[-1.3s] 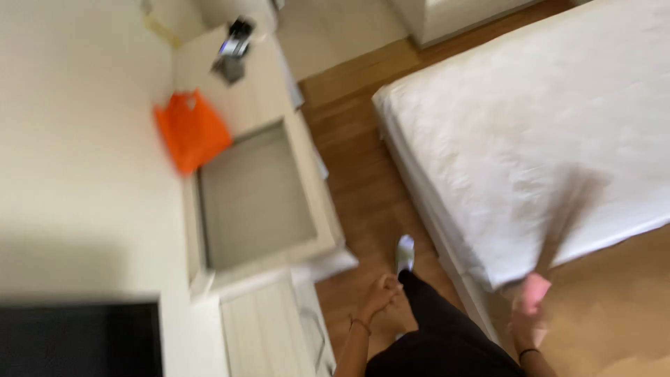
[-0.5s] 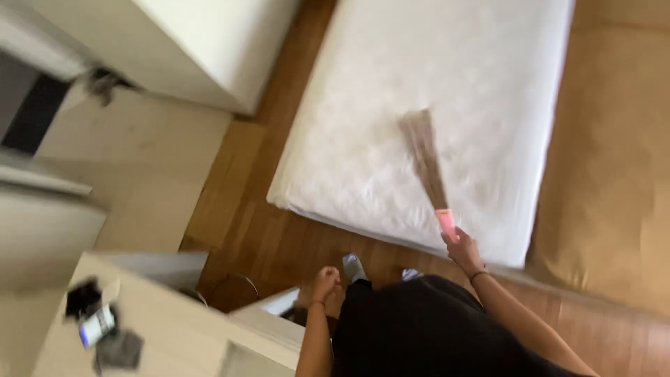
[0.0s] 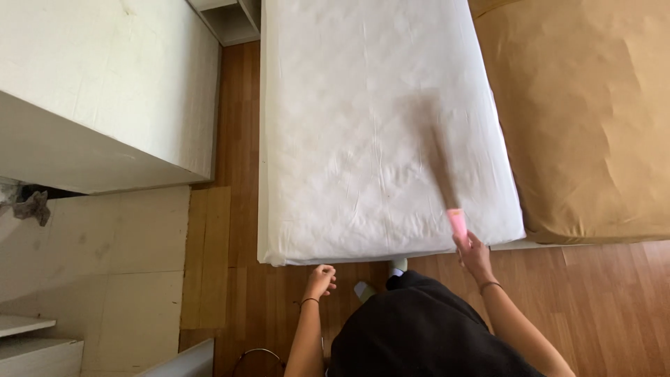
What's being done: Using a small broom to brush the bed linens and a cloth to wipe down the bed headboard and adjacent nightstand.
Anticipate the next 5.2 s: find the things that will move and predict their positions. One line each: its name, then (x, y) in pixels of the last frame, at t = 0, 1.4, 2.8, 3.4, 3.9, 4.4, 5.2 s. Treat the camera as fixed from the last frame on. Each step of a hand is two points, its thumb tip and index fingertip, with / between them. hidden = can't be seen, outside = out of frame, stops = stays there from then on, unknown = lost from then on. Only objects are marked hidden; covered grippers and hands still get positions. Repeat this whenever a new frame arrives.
small stick broom with pink handle: (442, 173) (417, 186) (332, 252) (266, 199) (272, 131) (225, 90) (215, 52)
left hand: (336, 271)/(334, 269) (286, 236)/(286, 238) (202, 291)/(206, 290) (123, 202)/(128, 206) (144, 156)/(149, 160) (165, 102)/(171, 107) (171, 37)/(174, 42)
right hand: (455, 240)/(461, 231) (391, 245)/(395, 243) (299, 304)/(305, 299) (224, 240)/(233, 242) (237, 199)/(250, 196) (223, 123)/(238, 124) (212, 86)/(226, 86)

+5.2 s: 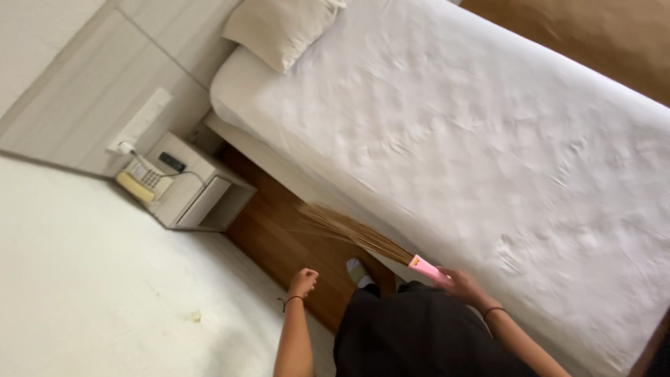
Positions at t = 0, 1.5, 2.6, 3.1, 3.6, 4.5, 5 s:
small stick broom with pink handle: (379, 244) (383, 241) (519, 268) (642, 323) (393, 227) (369, 79) (267, 133)
left hand: (317, 273)/(317, 274) (349, 284)/(347, 282) (382, 292)/(380, 289) (381, 278)/(380, 279) (343, 268)/(344, 269) (303, 252)/(307, 255) (230, 151)/(235, 154)
right hand: (437, 279)/(437, 265) (437, 287)/(434, 268) (531, 347)/(539, 339) (562, 351)/(564, 354) (450, 265)/(451, 251) (377, 142)/(385, 132) (311, 144)/(314, 138)

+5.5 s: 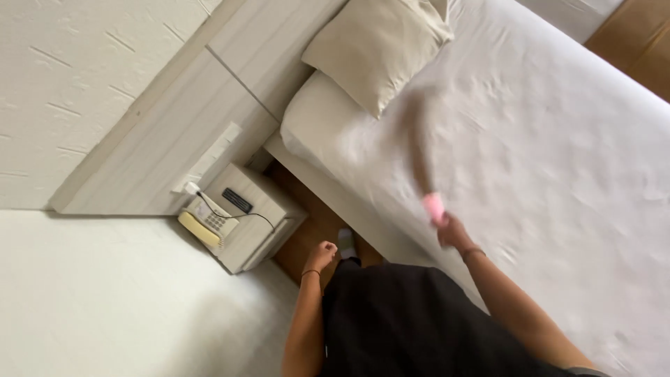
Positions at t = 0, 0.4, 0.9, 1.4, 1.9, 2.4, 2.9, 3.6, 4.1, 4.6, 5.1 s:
small stick broom with pink handle: (422, 165) (359, 168) (355, 150) (432, 142) (394, 237) (651, 274) (581, 222) (589, 215) (457, 255) (541, 234) outside
left hand: (335, 250)/(336, 251) (320, 260)/(320, 260) (318, 266)/(319, 266) (327, 260)/(328, 261) (394, 203)/(394, 188) (401, 259)/(405, 260) (439, 264)/(441, 265) (437, 276)/(437, 275) (432, 290)/(430, 286) (426, 282)/(423, 276) (433, 281)/(430, 275)
right hand: (448, 236)/(444, 227) (398, 223)/(401, 210) (383, 191)/(384, 188) (444, 209)/(447, 199) (428, 295)/(432, 283) (589, 301)/(591, 301) (574, 289)/(575, 283) (587, 282)/(589, 276) (521, 303)/(516, 290) (544, 302)/(550, 298) (616, 293)/(611, 292)

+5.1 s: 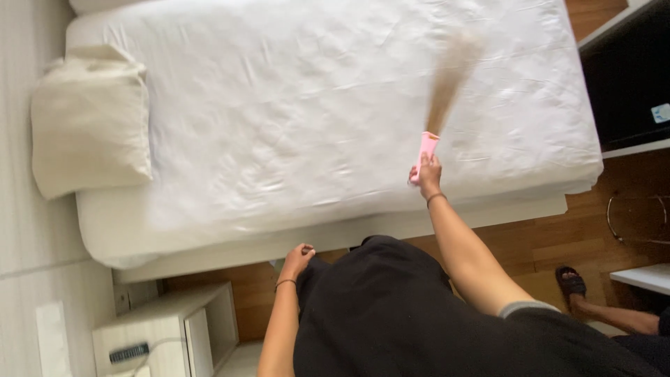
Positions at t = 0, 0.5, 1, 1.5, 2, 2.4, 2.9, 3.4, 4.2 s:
small stick broom with pink handle: (440, 107) (347, 155) (307, 226) (369, 119) (348, 118) (299, 188) (496, 136) (330, 231) (411, 147)
left hand: (314, 252)/(312, 249) (300, 259)/(297, 257) (300, 255)/(297, 253) (302, 269)/(301, 266) (297, 268)/(297, 266) (301, 270)/(301, 267) (309, 272)/(308, 269) (312, 266)/(310, 259) (313, 256)/(310, 253)
right hand: (418, 158)/(419, 158) (402, 200)/(404, 191) (368, 228)/(365, 220) (382, 166)/(385, 162) (378, 168)/(384, 154) (356, 208)/(351, 197) (465, 172)/(471, 169) (387, 240)/(380, 232) (431, 203)/(437, 201)

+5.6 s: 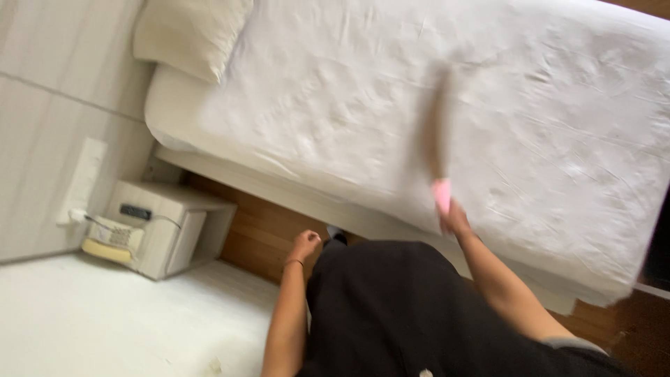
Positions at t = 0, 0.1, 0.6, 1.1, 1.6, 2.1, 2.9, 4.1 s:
small stick broom with pink handle: (438, 149) (399, 186) (482, 169) (478, 152) (406, 222) (416, 177) (449, 113) (392, 91)
left hand: (322, 242)/(321, 239) (326, 244)/(324, 241) (331, 245)/(330, 242) (335, 246)/(333, 243) (341, 240)/(339, 234) (368, 173)/(370, 150) (357, 190)/(356, 180) (347, 192)/(344, 182)
right hand: (434, 206)/(442, 201) (427, 233)/(433, 222) (459, 219)/(465, 213) (471, 221)/(483, 215) (457, 267)/(463, 255) (450, 235)/(452, 223) (486, 169)/(488, 159) (434, 140)/(436, 128)

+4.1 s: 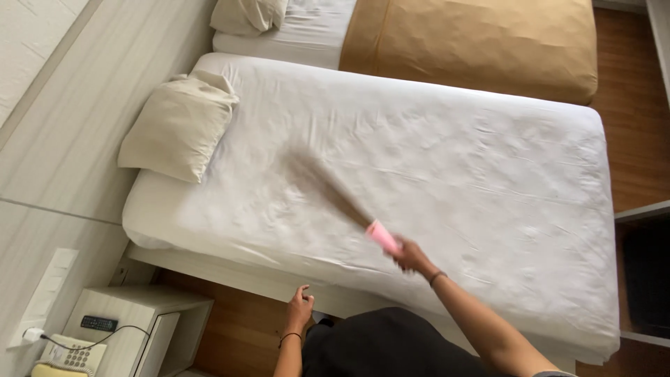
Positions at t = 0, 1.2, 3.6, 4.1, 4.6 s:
small stick broom with pink handle: (345, 204) (379, 196) (296, 127) (284, 91) (244, 211)
right hand: (385, 248)/(387, 235) (396, 243)/(396, 233) (335, 148)/(323, 152) (310, 128)/(314, 125) (286, 211)/(283, 207)

